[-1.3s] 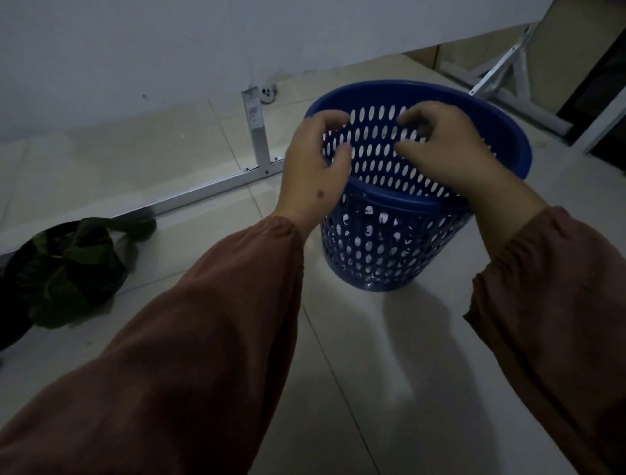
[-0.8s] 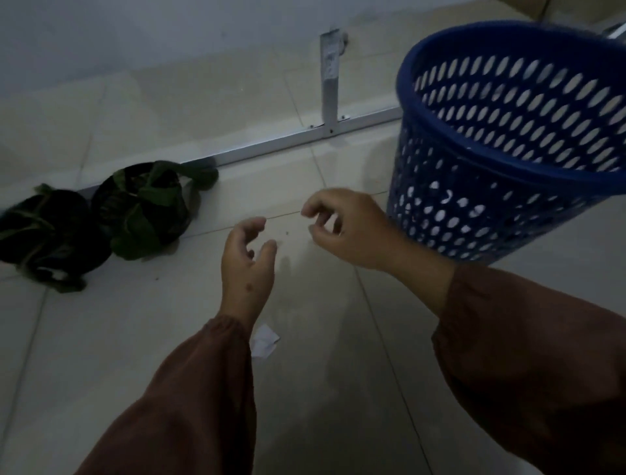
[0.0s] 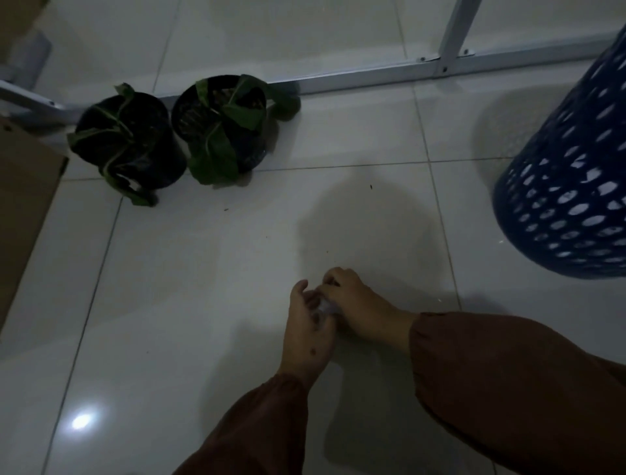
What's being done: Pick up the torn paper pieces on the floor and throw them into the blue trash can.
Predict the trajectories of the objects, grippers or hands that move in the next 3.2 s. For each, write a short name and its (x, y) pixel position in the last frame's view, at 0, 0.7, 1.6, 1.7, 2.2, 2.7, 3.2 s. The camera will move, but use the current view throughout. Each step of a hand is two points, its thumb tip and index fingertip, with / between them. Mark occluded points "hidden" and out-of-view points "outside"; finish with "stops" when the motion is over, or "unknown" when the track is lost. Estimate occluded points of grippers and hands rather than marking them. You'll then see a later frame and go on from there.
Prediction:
white torn paper piece: (325, 309) hidden outside outside hidden hidden hidden
blue perforated trash can: (579, 186) (579, 186) (579, 186) (579, 186) (579, 186) (566, 128) (517, 116)
left hand: (330, 308)/(310, 274) (353, 302)/(329, 275) outside outside outside outside outside
right hand: (325, 301)/(322, 295) (348, 294)/(343, 293) outside outside outside outside outside

